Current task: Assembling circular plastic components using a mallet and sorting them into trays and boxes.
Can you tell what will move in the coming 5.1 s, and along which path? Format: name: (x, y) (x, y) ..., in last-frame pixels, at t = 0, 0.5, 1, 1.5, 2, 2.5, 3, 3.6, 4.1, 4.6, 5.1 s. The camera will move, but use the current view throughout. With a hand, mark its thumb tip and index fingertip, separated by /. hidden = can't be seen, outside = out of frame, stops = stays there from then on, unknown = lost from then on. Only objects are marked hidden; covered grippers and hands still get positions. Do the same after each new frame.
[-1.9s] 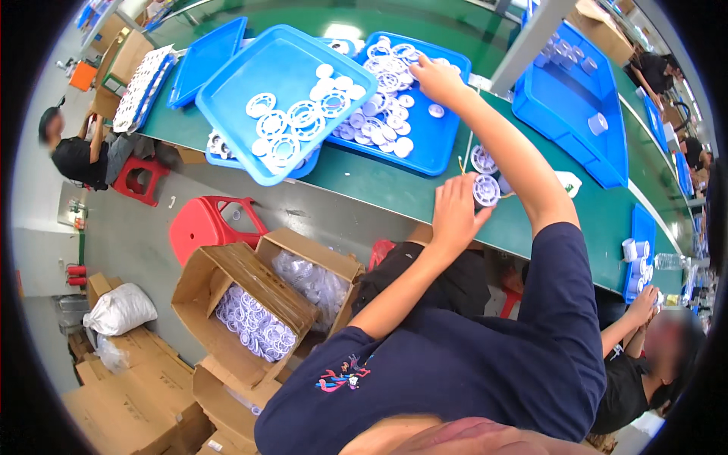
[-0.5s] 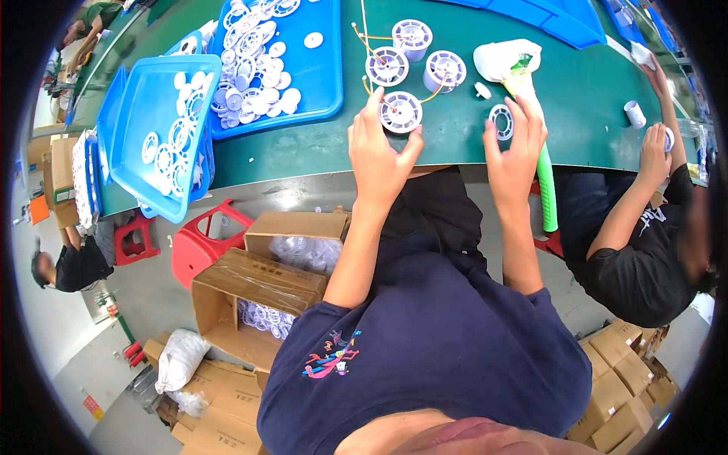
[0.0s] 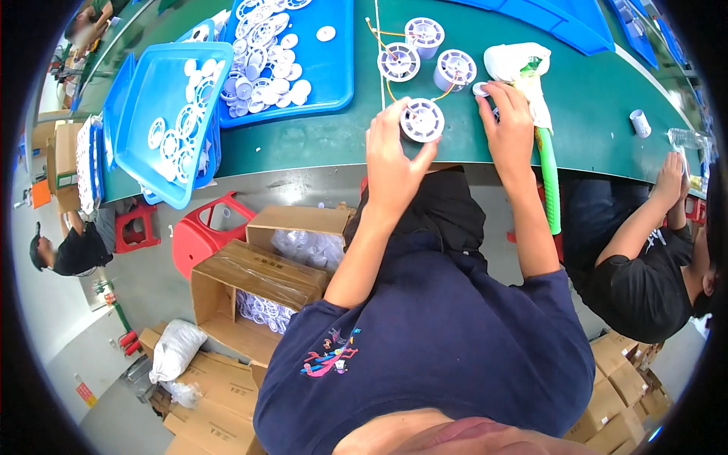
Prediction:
white cylindrical housing with wire: (422, 119) (459, 129) (458, 132) (462, 131) (462, 132) (447, 138) (440, 139) (465, 141) (471, 143) (476, 142) (522, 98)
green-handled mallet with wrapped head: (532, 102) (532, 102) (532, 102) (532, 102) (532, 102) (532, 102) (532, 102) (532, 102) (532, 102) (532, 102) (577, 100)
white slotted plastic ring: (497, 115) (497, 115) (497, 115) (497, 115) (497, 115) (497, 115) (486, 128) (493, 138) (470, 141) (475, 141) (525, 96)
small white plastic disc: (481, 89) (470, 130) (473, 129) (477, 128) (475, 129) (448, 136) (439, 136) (467, 140) (475, 141) (478, 140) (523, 94)
left hand: (435, 140)/(408, 101) (468, 151)/(456, 109) (467, 151)/(454, 109) (469, 149)/(456, 107) (471, 150)/(458, 108) (455, 156)/(436, 116) (447, 156)/(425, 116) (478, 156)/(445, 110) (480, 158)/(452, 119) (494, 157)/(465, 116) (534, 116)/(514, 75)
right hand: (482, 100)/(486, 88) (476, 143)/(480, 133) (475, 142)/(476, 129) (477, 139)/(478, 124) (480, 139)/(482, 125) (493, 140)/(501, 127) (486, 113)/(493, 106) (481, 147)/(506, 114) (460, 154)/(483, 122) (482, 145)/(496, 116) (561, 90)/(583, 76)

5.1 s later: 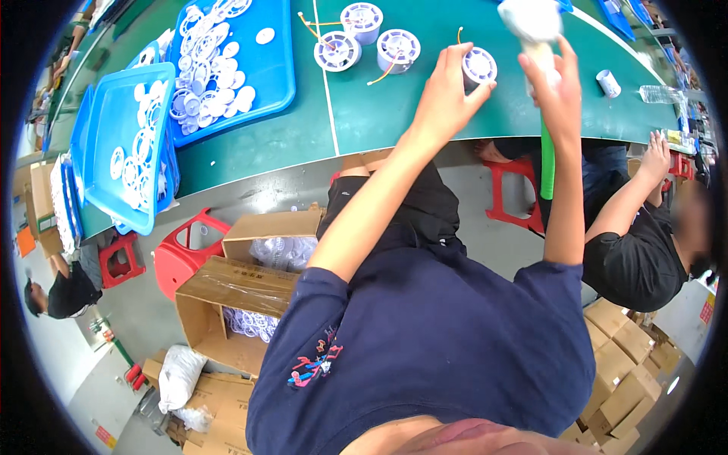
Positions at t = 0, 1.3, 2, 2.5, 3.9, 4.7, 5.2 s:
white cylindrical housing with wire: (478, 68) (483, 62) (489, 69) (491, 74) (518, 65) stops
white cylindrical housing with wire: (398, 51) (398, 51) (398, 51) (398, 51) (398, 51) (409, 89) (407, 90)
green-handled mallet with wrapped head: (540, 66) (544, 96) (543, 97) (549, 97) (466, 75) stops
white slotted plastic ring: (479, 65) (486, 58) (492, 66) (495, 72) (524, 65) stops
small white plastic disc: (479, 65) (486, 59) (492, 67) (495, 72) (522, 66) stops
left hand: (495, 87)/(469, 47) (496, 82)/(462, 26) (501, 92)/(465, 29) (499, 97)/(473, 36) (430, 113)/(401, 66) (425, 109)/(387, 69) (433, 112)/(403, 85)
right hand: (521, 57)/(545, 41) (526, 95)/(525, 91) (526, 96)/(526, 86) (529, 96)/(529, 99) (425, 75)/(421, 26) (427, 107)/(433, 69) (280, 33)/(276, 26)

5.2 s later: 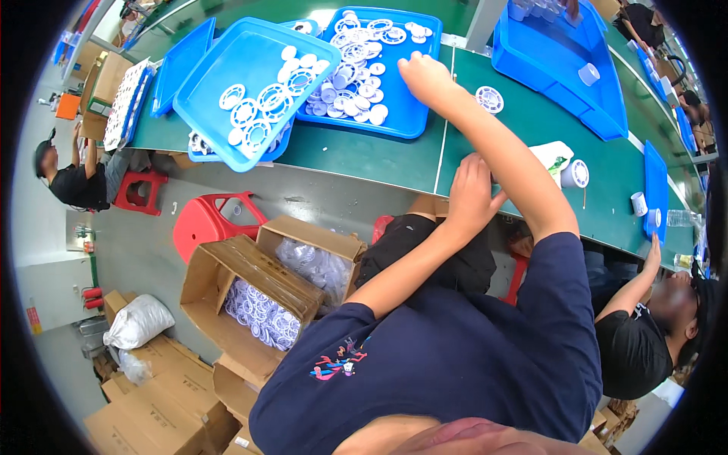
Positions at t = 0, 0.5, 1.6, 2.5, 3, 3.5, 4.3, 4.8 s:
white slotted plastic ring: (394, 35) (394, 35) (394, 35) (394, 35) (463, 39) (527, 124) (494, 158) (495, 159)
small white plastic disc: hidden (459, 67) (520, 172) (505, 174) (502, 177) (496, 176) (494, 159) (495, 160)
left hand: (505, 188)/(494, 160) (500, 183)/(488, 148) (506, 189)/(505, 152) (501, 194)/(493, 156) (499, 194)/(492, 156) (498, 191)/(490, 156) (491, 178)/(479, 134) (490, 180)/(482, 138)
right hand: (409, 77)/(407, 69) (464, 74)/(465, 69) (520, 178)/(525, 170) (417, 54)/(411, 41) (478, 42)/(477, 38) (526, 129)/(531, 108) (484, 169)/(501, 144) (486, 171)/(503, 145)

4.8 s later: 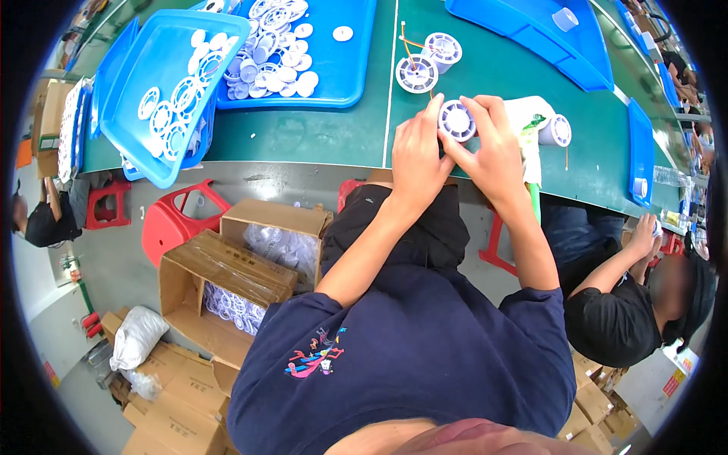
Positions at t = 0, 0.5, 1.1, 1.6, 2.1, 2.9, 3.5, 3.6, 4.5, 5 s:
white cylindrical housing with wire: (456, 121) (460, 120) (476, 113) (473, 110) (480, 114) (499, 107) (506, 110) stops
white cylindrical housing with wire: (416, 74) (416, 74) (416, 74) (416, 74) (416, 74) (416, 74) (416, 74) (416, 74) (413, 119) (421, 118)
green-handled mallet with wrapped head: (529, 142) (529, 142) (547, 170) (528, 151) (540, 163) (551, 144) (557, 129) (535, 144) (498, 130) (498, 130)
white slotted plastic ring: (456, 119) (462, 118) (477, 113) (473, 110) (482, 115) (499, 109) (517, 110) stops
small white plastic disc: (457, 119) (462, 118) (478, 113) (474, 110) (482, 114) (499, 109) (517, 110) stops
small white plastic disc: (342, 33) (342, 33) (342, 33) (342, 33) (342, 33) (342, 33) (342, 33) (342, 33) (342, 33) (382, 70)
left hand: (452, 143)/(439, 96) (471, 143)/(445, 101) (480, 138)/(469, 91) (478, 133)/(456, 84) (487, 137)/(468, 89) (497, 134)/(488, 84) (477, 143)/(474, 107) (437, 136)/(416, 98) (424, 140)/(401, 93) (434, 143)/(414, 99)
right hand: (447, 135)/(465, 103) (466, 138)/(482, 108) (537, 166)/(525, 166) (522, 158)/(515, 165) (538, 167)/(528, 173) (550, 149)/(539, 147) (543, 137)/(541, 124) (521, 160)/(525, 132) (398, 75)/(406, 74) (349, 35)/(348, 24)

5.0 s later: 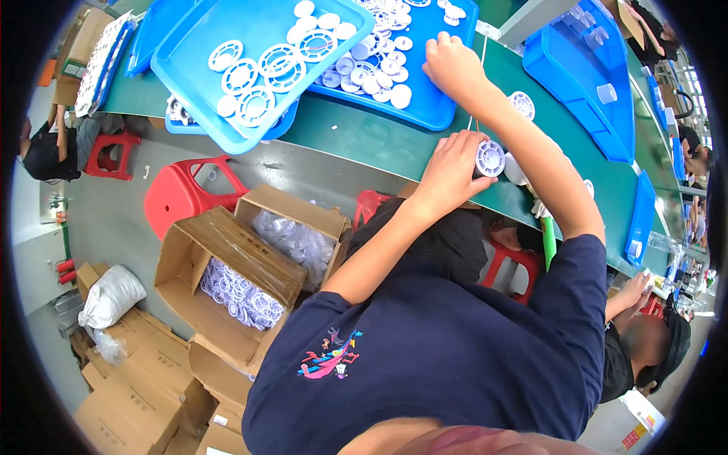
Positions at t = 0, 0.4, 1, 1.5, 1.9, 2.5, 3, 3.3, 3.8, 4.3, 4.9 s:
green-handled mallet with wrapped head: (539, 207) (539, 207) (539, 207) (539, 207) (539, 207) (539, 207) (539, 207) (539, 207) (539, 207) (539, 207) (556, 187)
white slotted plastic ring: hidden hidden hidden hidden hidden outside (492, 158) (489, 159) (488, 157) (488, 162) (500, 153)
small white plastic disc: (470, 108) (497, 157) (512, 162) (504, 161) (502, 164) (500, 168) (491, 158) (491, 159) (491, 158) (490, 162) (501, 153)
left hand: (490, 181)/(485, 139) (487, 180)/(487, 143) (487, 180)/(489, 143) (494, 177)/(493, 142) (488, 178)/(486, 142) (491, 185)/(486, 145) (488, 179)/(480, 133) (480, 175)/(478, 134) (481, 173)/(476, 128) (493, 183)/(481, 139) (504, 174)/(497, 133)
right hand: (433, 60)/(435, 49) (501, 152)/(495, 147) (504, 174)/(511, 158) (502, 171)/(507, 157) (497, 147)/(499, 138) (444, 4)/outside (504, 167)/(511, 147) (481, 176)/(502, 148) (475, 168)/(505, 156) (492, 182)/(518, 163) (549, 193)/(562, 191)

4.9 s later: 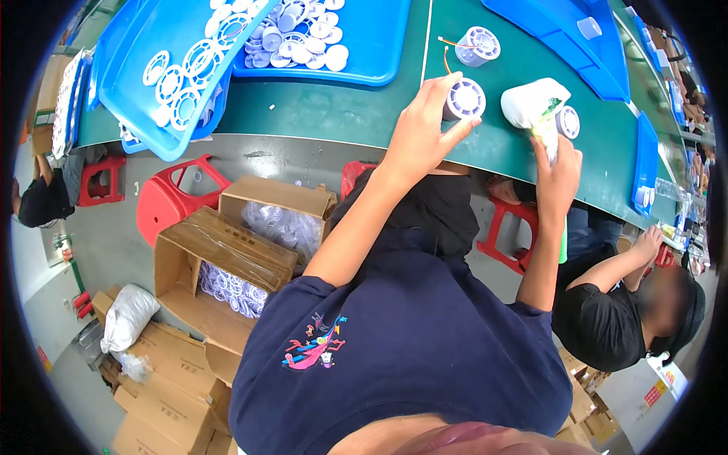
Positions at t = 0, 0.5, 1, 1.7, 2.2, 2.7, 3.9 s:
white cylindrical housing with wire: (463, 100) (461, 99) (464, 101) (468, 105) (468, 111) (483, 114) hidden
white cylindrical housing with wire: (478, 47) (478, 47) (478, 47) (478, 47) (478, 47) (478, 47) (457, 54)
green-handled mallet with wrapped head: (544, 131) (518, 141) (524, 144) (535, 145) (560, 120) (535, 106) (508, 138)
white slotted plastic ring: (465, 98) (464, 98) (467, 100) (470, 105) (470, 110) (485, 114) hidden
small white plastic disc: (465, 98) (464, 98) (467, 100) (470, 105) (470, 110) (485, 114) hidden
left hand: (476, 121)/(459, 76) (476, 126)/(452, 69) (468, 120)/(449, 68) (477, 132)/(455, 70) (469, 133)/(455, 72) (486, 134)/(474, 79) (471, 78)/(441, 35)
right hand: (536, 139)/(552, 135) (528, 152)/(516, 154) (528, 152)/(509, 166) (532, 152)/(514, 167) (561, 115)/(542, 138) (539, 104)/(530, 126) outside

